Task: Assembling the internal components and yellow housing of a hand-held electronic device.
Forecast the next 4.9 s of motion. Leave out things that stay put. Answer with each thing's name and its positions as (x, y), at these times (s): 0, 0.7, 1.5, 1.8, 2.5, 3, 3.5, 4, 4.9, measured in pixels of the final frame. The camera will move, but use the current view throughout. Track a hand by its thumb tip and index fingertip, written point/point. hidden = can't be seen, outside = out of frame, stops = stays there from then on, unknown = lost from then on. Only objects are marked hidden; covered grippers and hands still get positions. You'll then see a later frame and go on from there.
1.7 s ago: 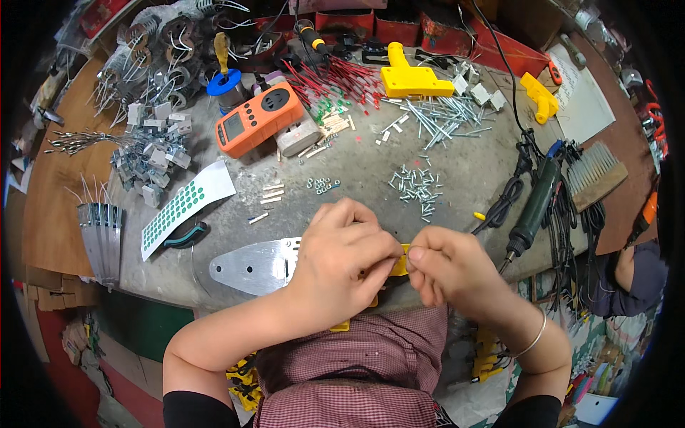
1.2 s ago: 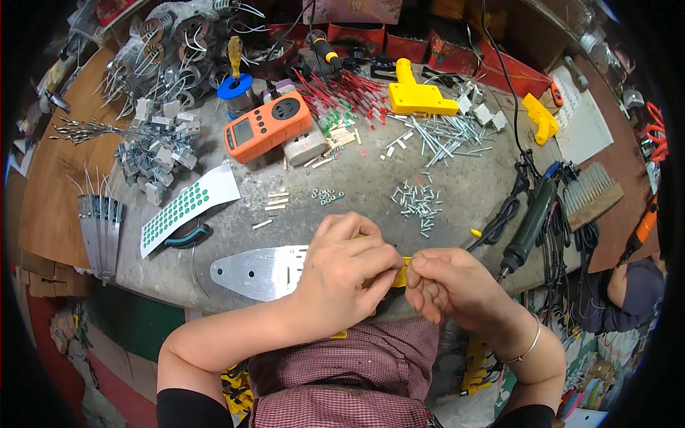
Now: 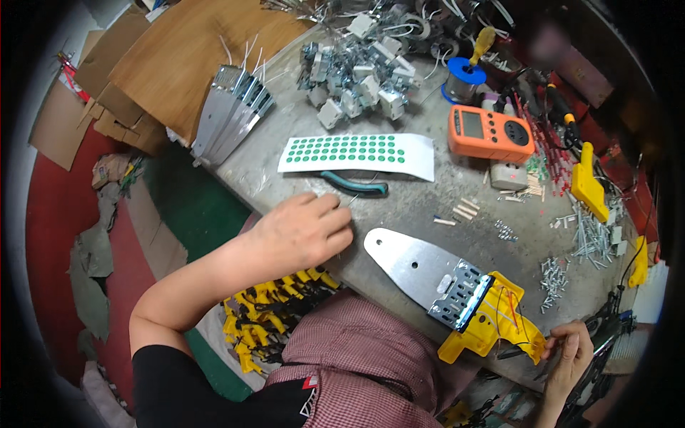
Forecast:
black and orange soldering iron: (569, 120) (569, 120) (569, 120) (569, 120) (569, 120) (559, 119) (626, 348) (610, 363) (612, 361)
thin solder wire: (351, 199) (337, 64) (319, 161) (352, 184) (473, 258) (507, 291) (462, 212) (465, 200) hidden
sheet of green dot stickers: (356, 152) (371, 116) (343, 146) stops
orange power meter on a power strip: (490, 135) (490, 135) (490, 135) (482, 129) (456, 97) stops
left hand: (327, 238)/(337, 230) (255, 78)/(262, 80) (296, 251)/(291, 238) (396, 249)/(402, 241) (428, 266)/(439, 258) (454, 292)/(474, 287) (480, 320)/(507, 318) (501, 323)/(530, 325) (501, 327)/(527, 330)
right hand: (575, 330)/(557, 333) (518, 79)/(523, 56) (478, 79)/(484, 42) (507, 158)/(497, 107) (497, 197)/(491, 180) (548, 119)/(551, 95) unknown

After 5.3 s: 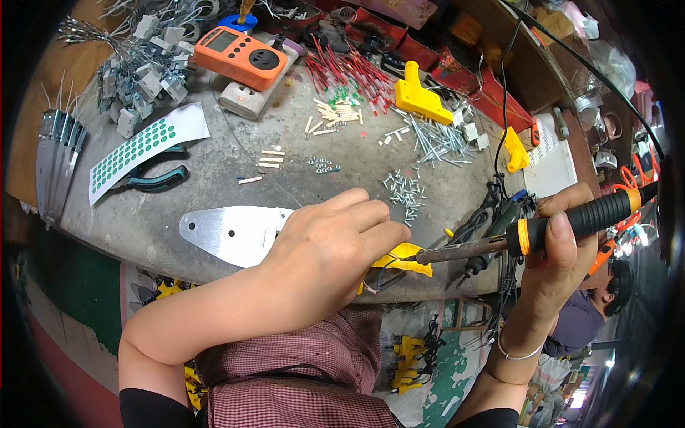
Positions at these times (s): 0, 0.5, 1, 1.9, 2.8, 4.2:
black and orange soldering iron: (522, 238) (521, 237) (541, 237) (492, 221) (510, 239) (484, 241)
thin solder wire: hidden hidden (235, 162) (216, 136) (221, 167) (157, 178)
left hand: (370, 251)/(396, 236) (381, 249)/(401, 232) (349, 245)/(384, 227) (356, 237)/(386, 211) (315, 256)/(340, 228) (211, 194)/(212, 176)
right hand: (561, 212)/(546, 207) (557, 216)/(545, 205) (577, 208)/(561, 205) (522, 196)/(511, 198) (539, 209)/(522, 209) (513, 213)/(495, 213)

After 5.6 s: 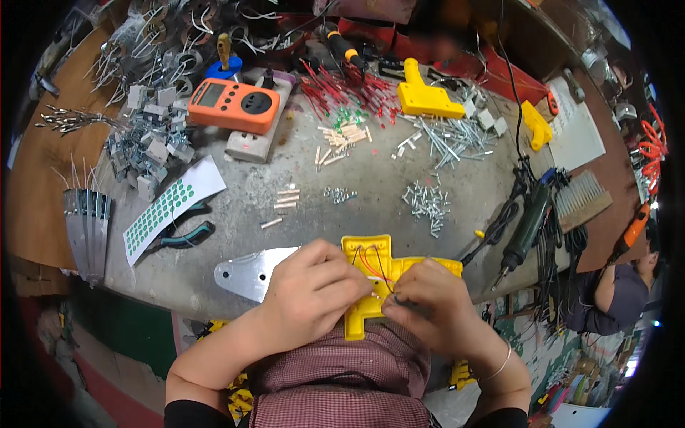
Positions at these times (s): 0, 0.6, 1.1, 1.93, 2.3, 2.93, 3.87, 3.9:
yellow housing with metal heating plate: (359, 262) (359, 262) (359, 293) (364, 284) (366, 295) stops
black power cord with blue and brown leads: (471, 257) (467, 264) (492, 232) stops
small white insulating sleeve: hidden hidden hidden (394, 158) (399, 240) (376, 257) (364, 281) (363, 280)
left hand: (354, 294)/(364, 286) (362, 293)/(370, 280) (365, 276)/(367, 267) (366, 272)/(362, 263) (367, 263)/(364, 258) (368, 267)/(362, 260) (369, 287)/(371, 267) (367, 288)/(369, 265)
right hand: (391, 312)/(398, 300) (397, 299)/(405, 296) (413, 284)/(423, 265) (399, 167)/(402, 162) (403, 234)/(401, 232) (386, 256)/(388, 247) (413, 146)/(418, 146) (412, 145)/(416, 145)

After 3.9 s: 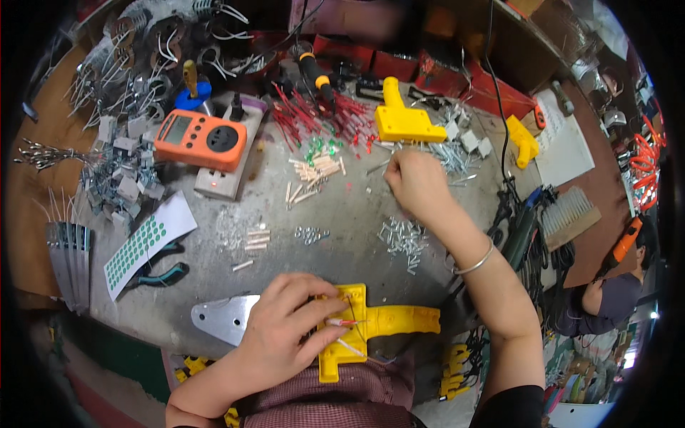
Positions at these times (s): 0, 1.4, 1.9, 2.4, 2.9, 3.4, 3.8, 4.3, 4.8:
yellow housing with metal heating plate: (340, 334) (290, 320) (293, 321) (295, 319) (282, 319) (325, 323) (323, 319) (321, 320) (322, 337)
black power cord with blue and brown leads: (456, 291) (456, 291) (456, 291) (456, 291) (456, 291) (450, 285) (439, 286) stops
small white insulating sleeve: (335, 321) hidden hidden hidden hidden (336, 302) hidden hidden hidden
small white insulating sleeve: (386, 173) (422, 309) (418, 312) (398, 314) hidden hidden hidden hidden hidden
thermostat with thin metal probe: (484, 147) (484, 147) (484, 147) (484, 147) (484, 147) (484, 147) (484, 147) (503, 115) (505, 199)
left hand: (340, 328)/(341, 307) (370, 319)/(368, 309) (374, 320)/(373, 306) (380, 319)/(378, 306) (373, 346)/(377, 307) (331, 314)/(328, 308) (322, 321)/(313, 302) (308, 319)/(308, 305) (306, 390)/(340, 380)
right hand: (390, 171)/(395, 170) (420, 306)/(423, 295) (422, 306)/(425, 302) (410, 312)/(411, 305) (425, 326)/(433, 302) (448, 296)/(452, 284) (472, 168)/(471, 154) (497, 107)/(498, 105) (436, 403)/(404, 370)

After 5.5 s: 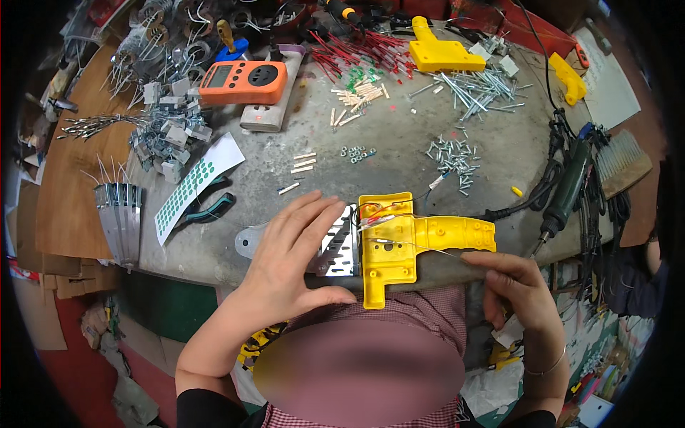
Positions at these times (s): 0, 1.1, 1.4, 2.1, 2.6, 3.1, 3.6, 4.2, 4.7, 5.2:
black and orange soldering iron: (348, 13) (348, 13) (348, 13) (348, 13) (348, 13) (348, 13) (348, 13) (348, 13) (348, 13) outside
thin solder wire: (195, 199) (195, 199) (195, 199) (195, 199) (195, 199) (195, 199) (195, 199) (195, 199) (204, 206) (213, 214)
thermostat with thin metal probe: (510, 330) (454, 332) (441, 322) hidden hidden (402, 333) (400, 276) (387, 256) (387, 258) (365, 256)
left hand: (350, 292)/(339, 210) (350, 291)/(337, 197) (358, 258)/(371, 185) (353, 238)/(359, 177) (359, 263)/(361, 212) (379, 318)/(389, 298) (391, 306)/(376, 257) (383, 317)/(410, 276) (378, 314)/(403, 272) (334, 296)/(343, 272)
right hand: (488, 276)/(467, 259) (429, 277)/(401, 263) (426, 270)/(395, 251) (382, 346)/(378, 295) (379, 337)/(382, 291) (397, 353)/(411, 290) (430, 294)/(405, 244) (416, 276)/(398, 243) (452, 219)/(435, 188) (357, 11)/outside

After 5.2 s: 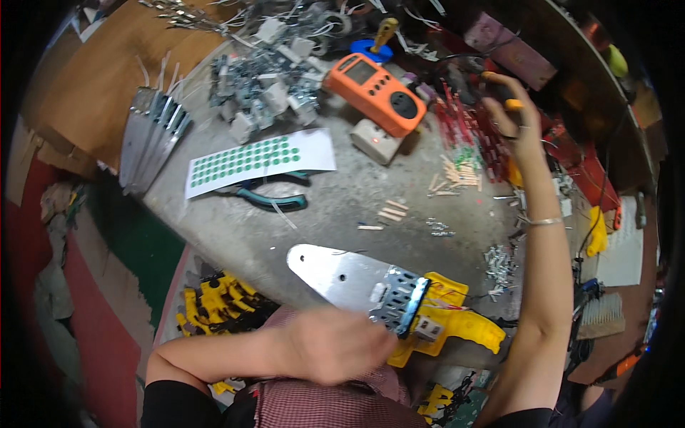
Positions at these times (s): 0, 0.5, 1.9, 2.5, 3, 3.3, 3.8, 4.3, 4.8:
black and orange soldering iron: (514, 105) (563, 316) (523, 318) (523, 316) (523, 317) (523, 316) (526, 315) (525, 316) (535, 324)
thin solder wire: (280, 212) (294, 161) (329, 202) (333, 202) (339, 209) (337, 208) (338, 206) (339, 200) (340, 200)
left hand: (364, 342)/(390, 329) (345, 279)/(360, 273) (403, 312)/(411, 306) (405, 316)/(413, 308) (436, 312)/(444, 303) (416, 313)/(425, 303) (421, 311)/(429, 301) stops
right hand: (494, 101)/(499, 77) (597, 299)/(583, 292) (560, 302)/(546, 296) (558, 299)/(545, 297) (559, 300)/(545, 299) (558, 301)/(546, 298) (564, 302)/(547, 301) (560, 302)/(547, 301) (570, 311)/(552, 312)

